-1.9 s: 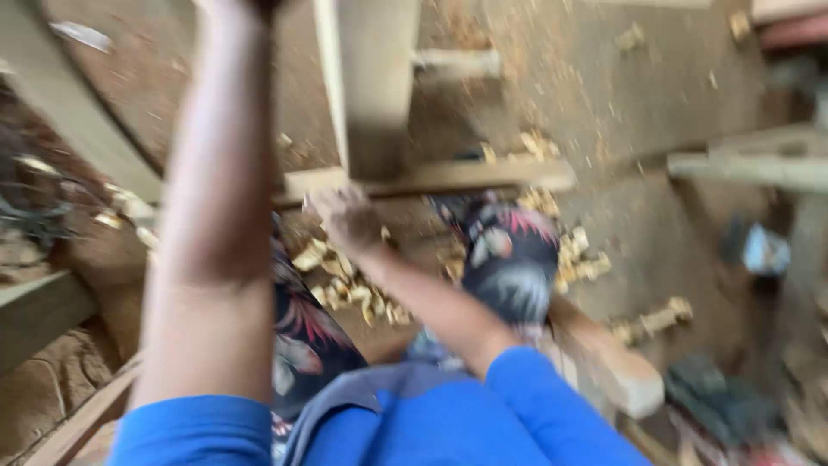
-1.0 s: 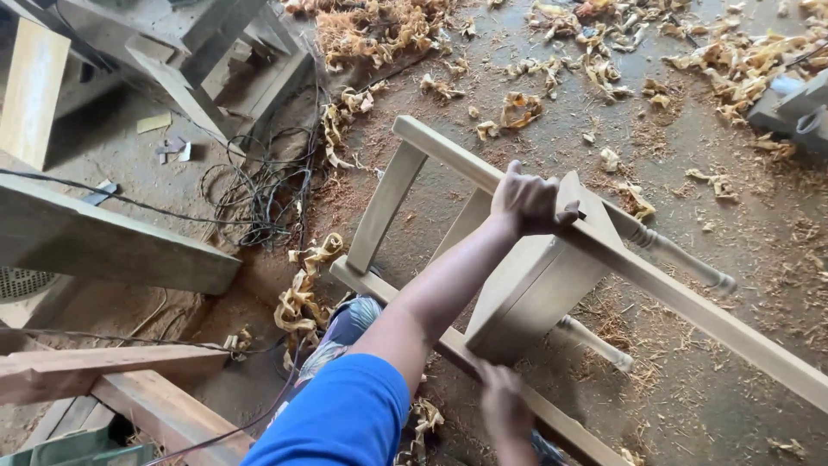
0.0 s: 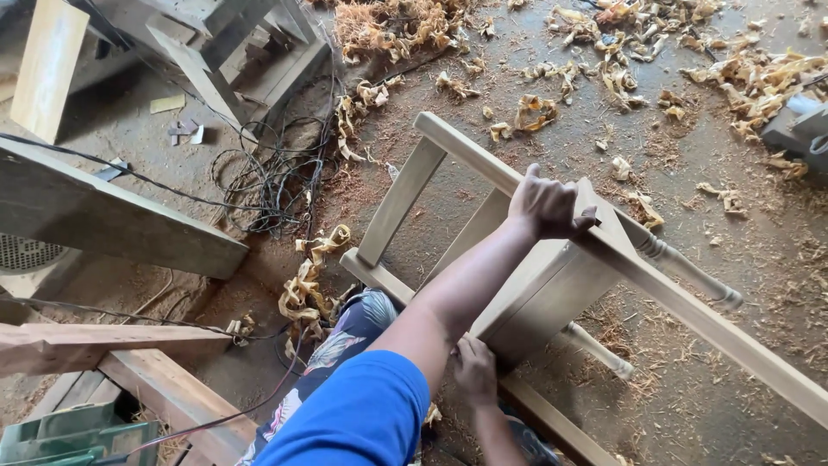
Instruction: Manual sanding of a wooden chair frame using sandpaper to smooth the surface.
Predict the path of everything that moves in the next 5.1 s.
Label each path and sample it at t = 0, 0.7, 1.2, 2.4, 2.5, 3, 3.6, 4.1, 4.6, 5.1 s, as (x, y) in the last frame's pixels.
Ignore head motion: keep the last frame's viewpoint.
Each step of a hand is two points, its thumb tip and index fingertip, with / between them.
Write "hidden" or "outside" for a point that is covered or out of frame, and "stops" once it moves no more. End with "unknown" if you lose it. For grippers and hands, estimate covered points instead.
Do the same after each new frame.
wooden chair frame: (550, 295) (564, 304) (558, 304) (563, 294) (562, 295) (566, 303) (553, 296) (561, 300) (561, 301) (564, 315)
small dark brown sandpaper piece: (457, 347) (461, 350) (508, 391) (503, 369) (511, 375) (508, 373) (509, 375) hidden hidden hidden
left hand: (594, 209)/(558, 214) (601, 227)/(572, 205) (603, 211)/(567, 209) (618, 213)/(581, 217) (621, 214)/(579, 215) (573, 185)/(541, 187) (558, 171)/(522, 186) (570, 175)/(534, 189) (572, 185)/(556, 184) (556, 220)/(551, 177)
right hand: (458, 356)/(457, 339) (466, 363)/(465, 345) (518, 390)/(509, 377) (514, 385)/(499, 357) (522, 392)/(511, 365) (508, 375)/(505, 362) (505, 375)/(505, 372) (484, 351)/(476, 349) (456, 335)/(460, 323) (468, 372)/(477, 349)

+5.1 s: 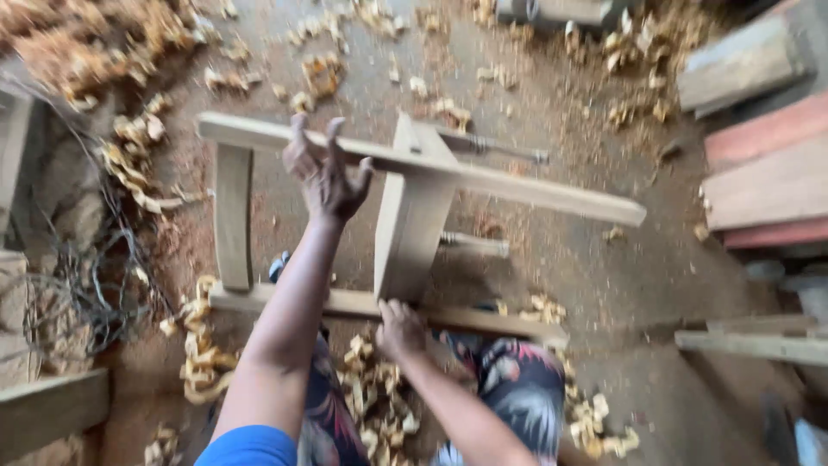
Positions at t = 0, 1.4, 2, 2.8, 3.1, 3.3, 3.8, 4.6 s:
small dark brown sandpaper piece: hidden (344, 302) (422, 313) (424, 285) (425, 289) stops
left hand: (363, 161)/(335, 127) (343, 247)/(311, 246) (339, 247)/(310, 248) (341, 244)/(311, 247) (340, 244)/(309, 245) (340, 243)/(308, 245) (335, 241)/(303, 242) (334, 242)/(301, 243)
right hand: (386, 327)/(382, 304) (349, 302)/(340, 296) (419, 313)/(420, 310) (416, 288)/(434, 279) (417, 286)/(435, 284) stops

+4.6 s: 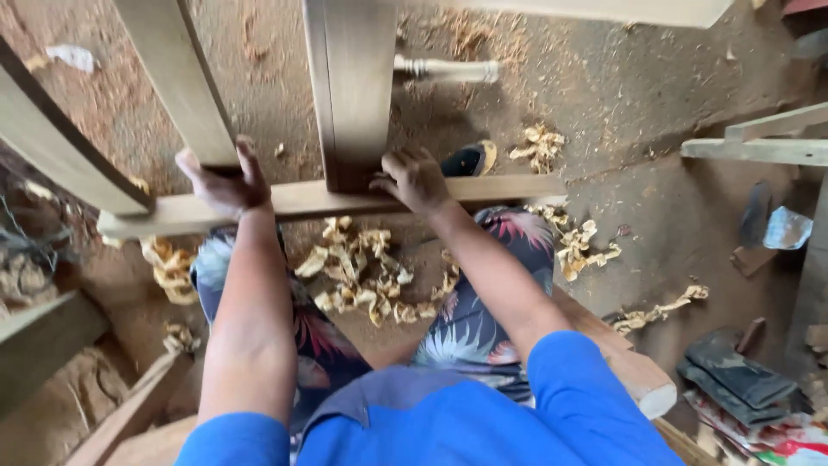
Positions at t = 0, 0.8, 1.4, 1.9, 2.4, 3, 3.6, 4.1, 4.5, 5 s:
wooden chair frame: (352, 78) (355, 74) (350, 72) (360, 76) (358, 72) (369, 77) (361, 72) (360, 64) (348, 74) (341, 84)
small dark brown sandpaper piece: (384, 177) (383, 162) (376, 166) (364, 172) (363, 171) (337, 196) hidden hidden hidden hidden
left hand: (243, 130)/(197, 139) (243, 123)/(200, 130) (239, 126)/(194, 136) (247, 126)/(204, 135) (245, 130)/(204, 136) (255, 122)/(215, 133) (249, 121)/(214, 133) (245, 107)/(222, 119) (227, 88)/(215, 112) (227, 91)/(216, 104)
right hand: (370, 176)/(388, 167) (377, 149)/(408, 151) (359, 166)/(398, 162) (337, 151)/(386, 104) (332, 162)/(383, 107) (346, 199)/(340, 191) (317, 197)/(310, 186) (291, 207)/(291, 166) (315, 201)/(293, 172) (332, 236)/(300, 193)

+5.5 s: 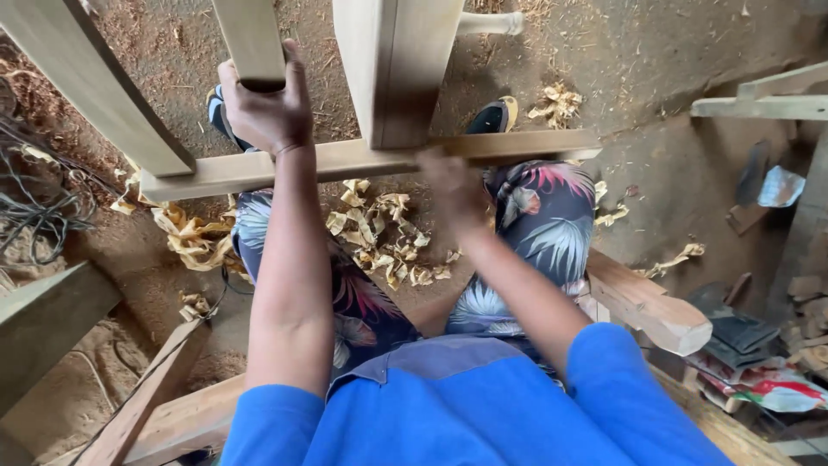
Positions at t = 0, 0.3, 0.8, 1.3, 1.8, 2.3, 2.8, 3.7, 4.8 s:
wooden chair frame: (408, 36) (409, 38) (410, 39) (409, 38) (404, 38) (406, 31) (402, 40) (395, 24) (395, 23)
small dark brown sandpaper piece: hidden hidden hidden hidden hidden (449, 133) (437, 138) hidden (418, 148)
left hand: (280, 39)/(258, 59) (281, 39)/(257, 58) (280, 38)/(255, 54) (277, 37)/(250, 52) (271, 40)/(244, 56) (270, 35)/(244, 52) (268, 30)/(238, 44) (267, 10)/(243, 34) (280, 17)/(251, 42)
right hand: (426, 161)/(424, 178) (371, 170)/(360, 175) (440, 168)/(422, 175) (454, 169)/(431, 133) (455, 183)/(431, 142) (463, 128)/(453, 133) (438, 147)/(448, 131) (390, 169)/(414, 123) (426, 176)/(421, 137)

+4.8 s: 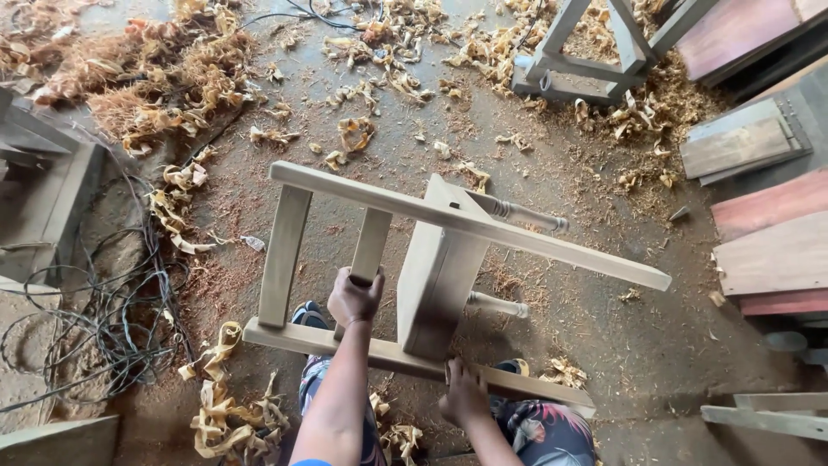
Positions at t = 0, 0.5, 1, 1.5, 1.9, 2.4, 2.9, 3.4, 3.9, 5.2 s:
small dark brown sandpaper piece: (450, 371) (451, 362) (452, 354) (433, 349) (424, 345) (439, 354) (432, 349) (427, 343) (419, 351) (438, 377)
right hand: (453, 397)/(453, 363) (458, 394)/(451, 358) (448, 356)/(454, 362) (419, 352)/(459, 322) (421, 336)/(451, 313) (442, 350)/(454, 363) (423, 342)/(474, 307) (422, 344)/(477, 307) (414, 353)/(473, 312) (438, 374)/(435, 373)

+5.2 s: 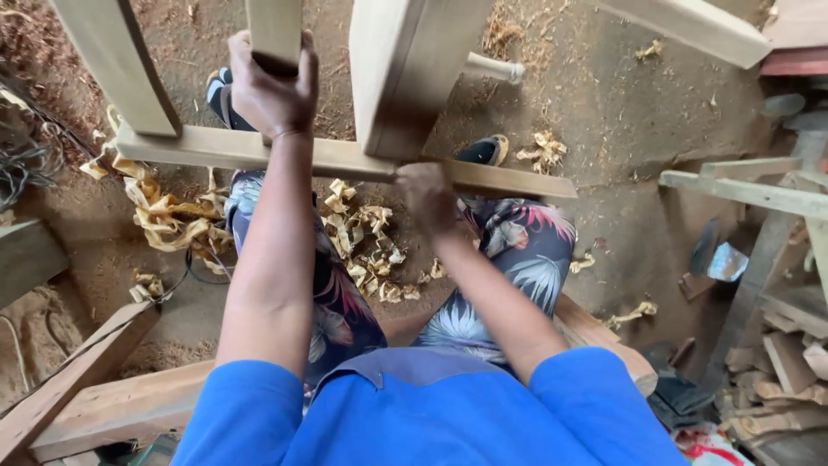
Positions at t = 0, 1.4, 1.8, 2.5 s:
small dark brown sandpaper piece: (401, 175) (437, 164) (445, 160) (509, 165)
left hand: (298, 32)/(268, 40) (299, 23)/(268, 30) (295, 21)/(261, 29) (296, 22)/(259, 26)
right hand: (401, 171)/(397, 169) (460, 186)/(447, 155) (451, 184)/(445, 147) (510, 177)/(512, 161)

